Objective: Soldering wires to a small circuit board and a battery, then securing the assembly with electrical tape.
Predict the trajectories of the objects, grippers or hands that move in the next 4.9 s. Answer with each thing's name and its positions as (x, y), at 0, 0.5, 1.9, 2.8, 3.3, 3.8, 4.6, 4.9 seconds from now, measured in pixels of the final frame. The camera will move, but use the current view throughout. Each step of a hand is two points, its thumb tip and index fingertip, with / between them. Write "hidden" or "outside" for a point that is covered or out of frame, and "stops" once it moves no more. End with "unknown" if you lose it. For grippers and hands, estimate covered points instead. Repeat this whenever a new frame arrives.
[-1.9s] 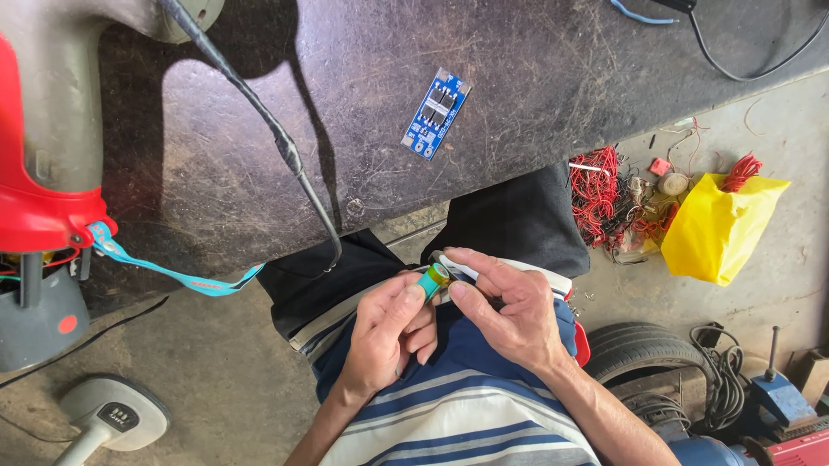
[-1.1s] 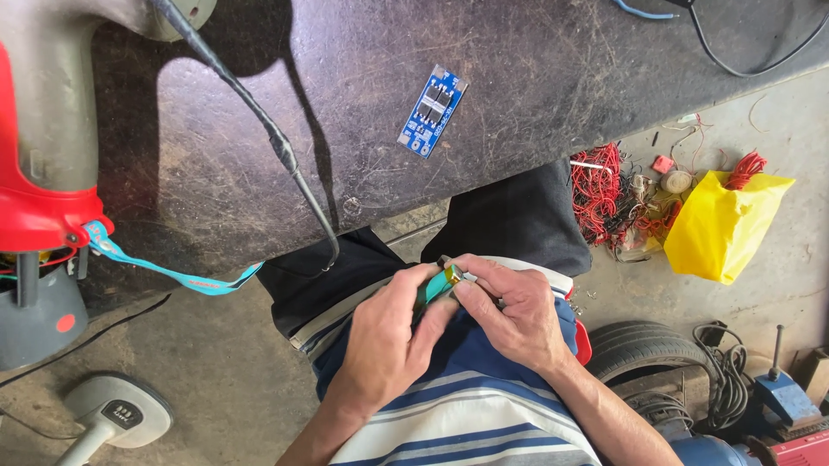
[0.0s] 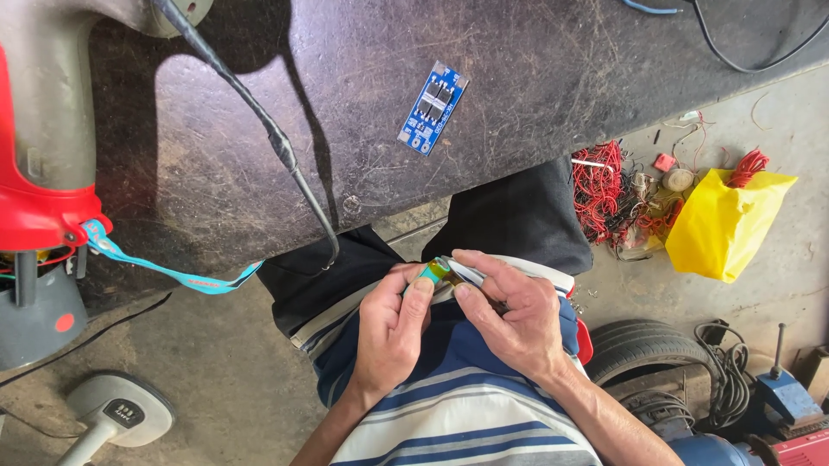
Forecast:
teal battery cell with green lead: (429, 276) (437, 285) (432, 290) (413, 282) (402, 277) (404, 296) (431, 318) hidden
roll of amber tape: (464, 273) (465, 278) (472, 284) (449, 289) (436, 291) (452, 283) (497, 242) outside
red-handled snips: hidden hidden hidden outside outside (824, 244) outside outside
left hand: (426, 282)/(441, 282) (424, 285)/(446, 306) (438, 296)/(439, 279) unknown
right hand: (462, 287)/(458, 253) (459, 286)/(449, 255) (462, 295)/(456, 262) outside unknown

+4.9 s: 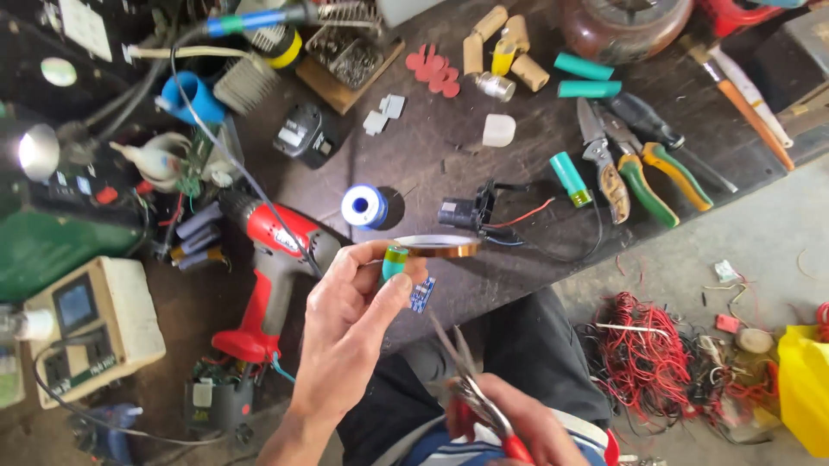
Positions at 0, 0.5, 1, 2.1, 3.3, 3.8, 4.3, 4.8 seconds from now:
teal battery cell with green lead: (394, 265) (385, 280) (387, 286) (343, 299) (355, 386) (360, 390) (365, 378) (369, 395)
roll of amber tape: (435, 245) (427, 244) (429, 253) (427, 183) stops
red-handled snips: (477, 395) (428, 345) (413, 330) (495, 313) (723, 179) (698, 135) (659, 149) (659, 149)
left hand: (408, 282)/(408, 255) (392, 279)/(389, 251) (392, 285)/(388, 253) (334, 292)/(354, 264) (366, 388)/(370, 382) (349, 390)/(383, 358) (360, 387)/(377, 350) (362, 401)/(368, 361)
right hand: (505, 439)/(446, 401) (429, 403)/(407, 385) (409, 380)/(391, 349) (486, 371)/(464, 311) (706, 191)/(717, 223) (670, 165)/(694, 163) (685, 230)/(689, 221) (410, 239)/(397, 224)

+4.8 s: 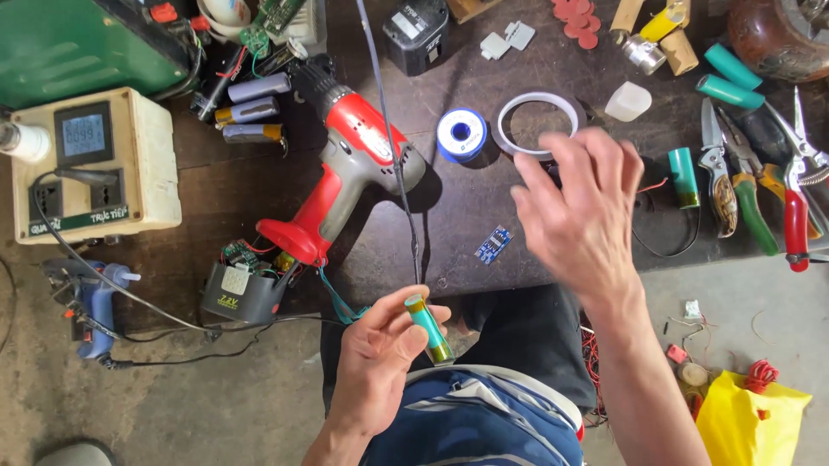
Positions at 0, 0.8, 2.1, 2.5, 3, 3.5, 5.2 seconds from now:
teal battery cell with green lead: (427, 329) (427, 323) (458, 332) (470, 344) (466, 342) (458, 284) (172, 383)
roll of amber tape: (539, 124) (604, 257) (639, 233) stops
black soldering iron cord: (414, 243) (414, 243) (414, 243) (414, 243) (414, 243) (414, 243) (280, 185)
left hand: (425, 333)/(428, 295) (438, 336)/(435, 314) (467, 340)/(450, 313) (484, 350)/(475, 333) (483, 350)/(476, 331) (471, 293)/(466, 270) (199, 368)/(164, 350)
right hand: (523, 181)/(525, 160) (606, 292)/(613, 279) (480, 364)/(483, 333) (466, 360)/(468, 330) (464, 356)/(473, 331) (497, 291)/(511, 275) (528, 207)/(541, 194)

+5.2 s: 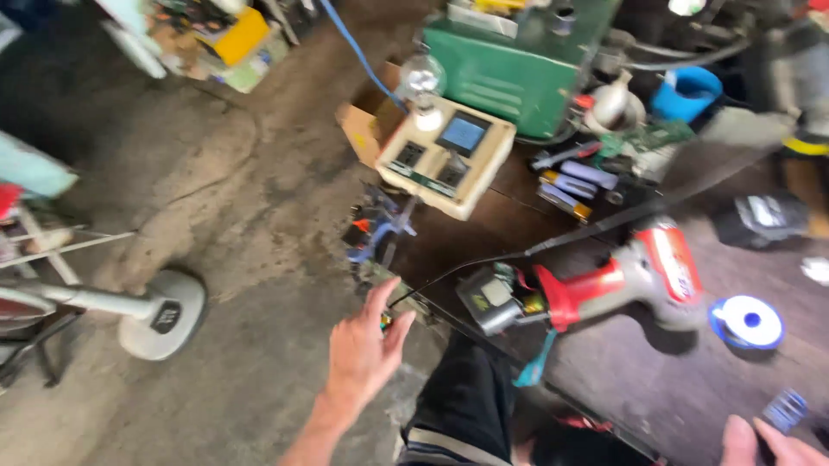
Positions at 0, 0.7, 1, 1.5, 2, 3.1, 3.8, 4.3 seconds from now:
teal battery cell with green lead: (386, 320) (639, 437) (699, 462) (659, 417) (645, 410) (678, 430) (682, 414) (668, 405)
black soldering iron cord: (544, 245) (562, 239) stops
left hand: (407, 324)/(398, 294) (639, 452)/(642, 412) outside/(715, 449) (667, 408)/(663, 381) (652, 396)/(642, 379) (675, 437)/(680, 392) (675, 421)/(680, 380) (663, 413)/(667, 371)
right hand: (743, 422)/(765, 421) (769, 458)/(783, 454) outside/(788, 463) outside/(790, 464) outside (662, 464)/(669, 456) outside/(669, 461) outside/(660, 456)

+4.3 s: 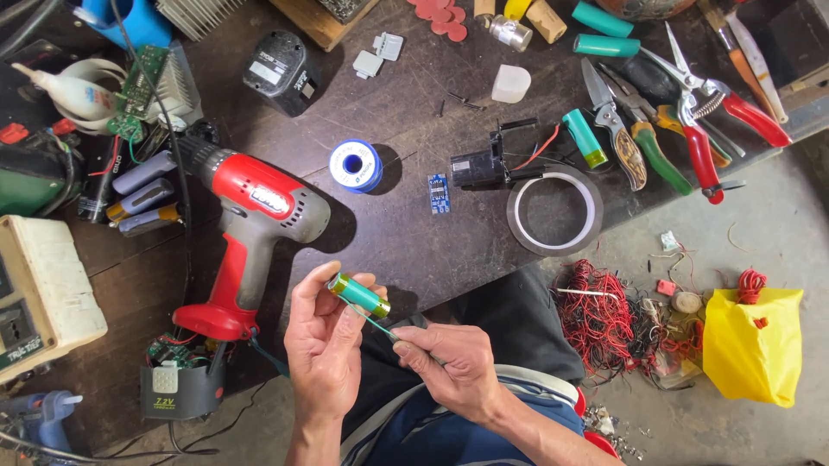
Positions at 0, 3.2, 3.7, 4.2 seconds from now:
teal battery cell with green lead: (359, 295) hidden hidden (570, 337)
right hand: (398, 348)/(394, 331) (635, 290)/(638, 289) (661, 297)/(658, 298) (675, 307)/(670, 308)

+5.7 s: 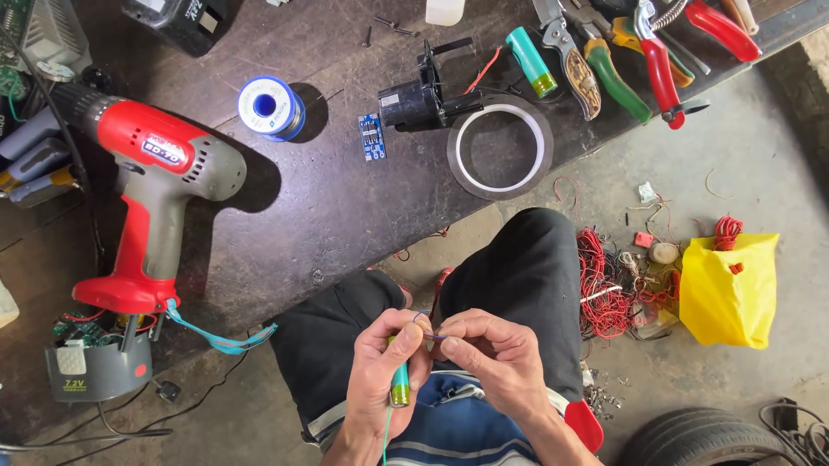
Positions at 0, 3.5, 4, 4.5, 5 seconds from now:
teal battery cell with green lead: (399, 375) (294, 316) (310, 357) (277, 242) (278, 237)
short purple wire: (427, 326) (301, 247) (324, 287) (377, 302) (326, 236)
left hand: (416, 328)/(424, 333) (291, 246)/(293, 255) (297, 287)/(313, 288) (276, 254)/(256, 217) (270, 246)/(270, 227)
right hand: (447, 349)/(441, 337) (609, 69)/(592, 85) (353, 305)/(345, 283) (384, 262)/(384, 250) (330, 239)/(331, 239)

